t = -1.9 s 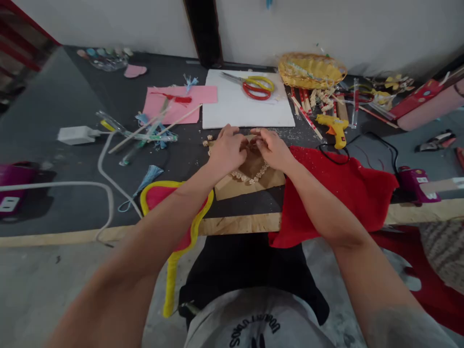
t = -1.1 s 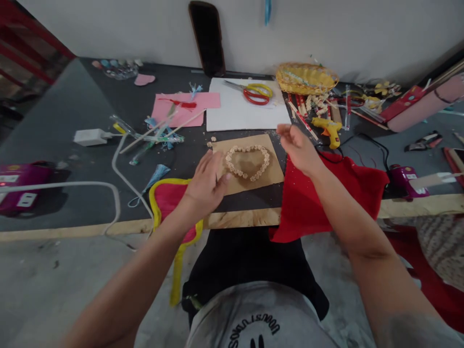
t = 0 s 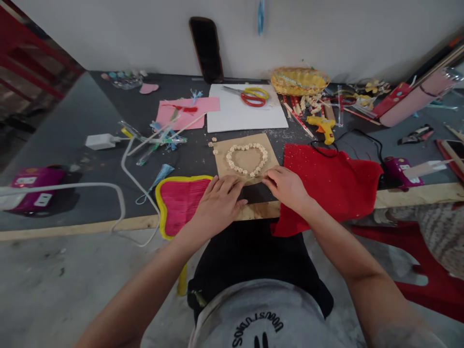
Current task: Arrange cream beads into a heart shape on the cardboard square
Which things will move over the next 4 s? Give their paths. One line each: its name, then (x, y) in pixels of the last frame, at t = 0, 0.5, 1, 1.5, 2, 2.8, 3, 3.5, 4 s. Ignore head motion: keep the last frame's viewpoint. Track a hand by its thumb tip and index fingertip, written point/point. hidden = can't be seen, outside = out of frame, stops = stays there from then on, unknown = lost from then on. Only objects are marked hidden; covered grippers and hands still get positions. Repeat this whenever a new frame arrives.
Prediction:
left hand: (242, 199)/(244, 184) (243, 199)/(245, 184) (240, 201)/(244, 187) (238, 200)/(242, 189) (229, 176)/(232, 174) (228, 174)/(229, 168) (227, 175)/(229, 168) (229, 173)/(230, 166) (238, 170)/(245, 168)
right hand: (263, 179)/(263, 181) (255, 190)/(254, 187) (261, 195)/(255, 188) (284, 157)/(289, 168) (280, 154)/(279, 153) (252, 177)/(254, 173) (250, 178)/(252, 176) (250, 180)/(251, 181) (251, 177)/(256, 182)

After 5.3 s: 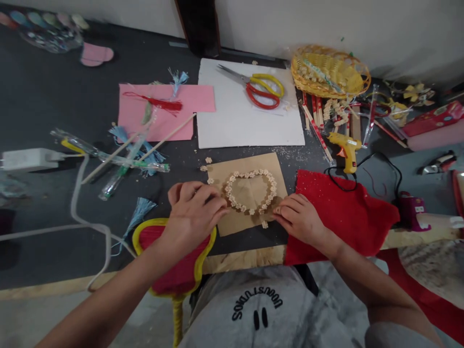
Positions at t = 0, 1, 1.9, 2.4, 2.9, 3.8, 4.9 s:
left hand: (226, 206)/(222, 207) (245, 208)/(248, 209) (242, 211)/(245, 205) (243, 208)/(245, 205) (231, 209)/(234, 193) (236, 217)/(226, 181) (224, 198)/(218, 162)
right hand: (272, 214)/(277, 216) (262, 226)/(263, 218) (263, 213)/(260, 210) (263, 212)/(262, 212) (263, 213)/(261, 208) (273, 206)/(279, 182) (277, 209)/(278, 190)

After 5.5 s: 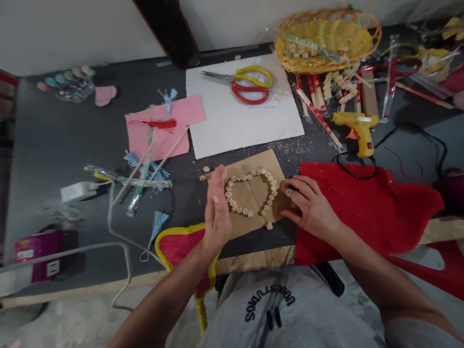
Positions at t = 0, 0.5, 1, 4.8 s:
right hand: (281, 209)/(278, 191) (282, 209)/(277, 192) (282, 208)/(277, 192) (276, 175)/(262, 157)

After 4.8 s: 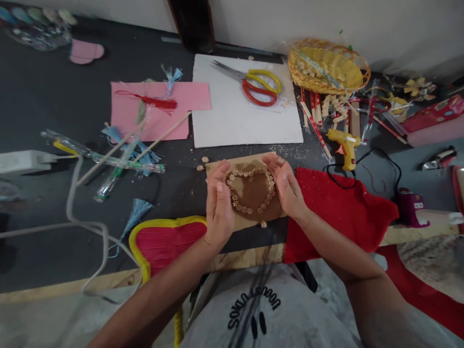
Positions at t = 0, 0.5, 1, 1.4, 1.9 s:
right hand: (282, 174)/(267, 156) (285, 172)/(269, 155) (278, 175)/(266, 158) (245, 216)/(241, 200) (237, 215)/(237, 197)

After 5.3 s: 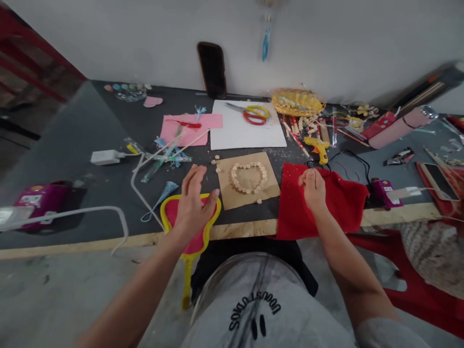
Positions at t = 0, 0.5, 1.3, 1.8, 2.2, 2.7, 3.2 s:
cream flower-shaped bead: (259, 201) (258, 202) (257, 203) (252, 212) (253, 194) stops
left hand: (219, 191)/(207, 168) (231, 225)/(236, 217) (247, 219)/(250, 206) (252, 211)/(253, 210) (244, 219)/(247, 210) stops
right hand: (310, 170)/(302, 182) (264, 206)/(265, 197) (259, 205)/(258, 202) (256, 212)/(253, 210) (256, 195)/(255, 194) stops

